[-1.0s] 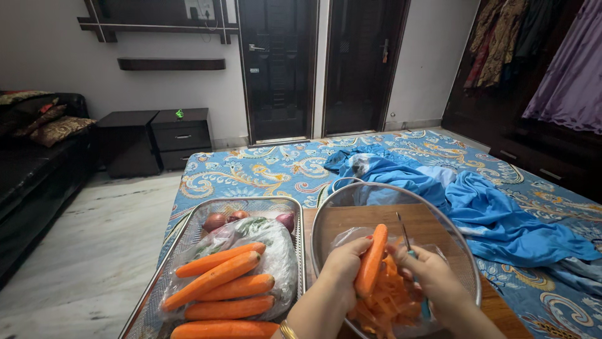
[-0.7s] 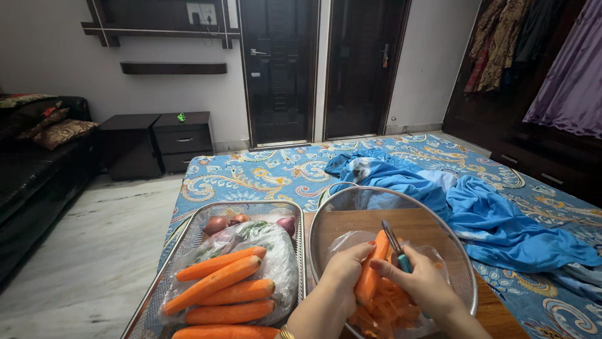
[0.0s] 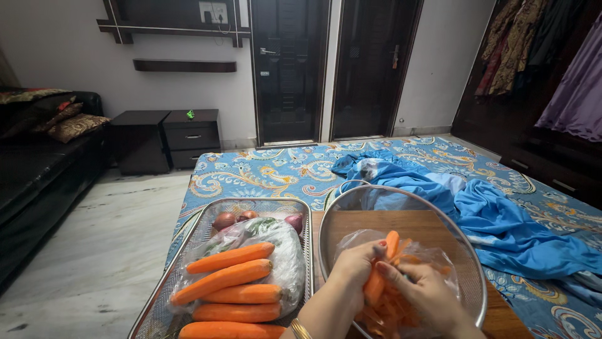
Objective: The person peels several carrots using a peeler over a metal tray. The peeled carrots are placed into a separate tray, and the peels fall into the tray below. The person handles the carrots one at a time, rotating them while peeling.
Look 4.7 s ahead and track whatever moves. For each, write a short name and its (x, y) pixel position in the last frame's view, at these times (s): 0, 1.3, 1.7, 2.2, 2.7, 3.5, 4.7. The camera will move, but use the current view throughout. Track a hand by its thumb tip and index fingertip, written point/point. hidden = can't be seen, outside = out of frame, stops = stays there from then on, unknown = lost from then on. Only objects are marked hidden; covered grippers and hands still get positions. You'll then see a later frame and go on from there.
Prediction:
teal-handled peeler: (403, 268) (354, 233) (275, 242) (273, 254) (278, 240) (275, 250) hidden
short peeled carrot: (381, 267) (176, 313) (159, 319) (159, 319) (159, 319) hidden hidden
slender peeled carrot: (230, 257) (230, 257) (237, 253) (232, 276) (231, 289) (231, 297) (231, 297)
long peeled carrot: (223, 280) (223, 280) (241, 273) (241, 297) (248, 305) (248, 313) (248, 313)
plastic bag of green vegetables: (265, 239) (265, 239) (265, 239) (265, 239) (265, 239) (256, 254) (264, 247)
left hand: (379, 244)/(391, 247) (266, 296)/(270, 285) (234, 286)/(224, 250) (224, 315)/(227, 266) (223, 318)/(228, 279) (224, 277)/(218, 257) (199, 225)/(204, 222)
right hand: (387, 271)/(383, 286) (336, 237)/(336, 238) (263, 251)/(266, 229) (253, 273)/(259, 266) (283, 252)/(279, 246) (268, 267)/(270, 257) (272, 277)/(282, 221)

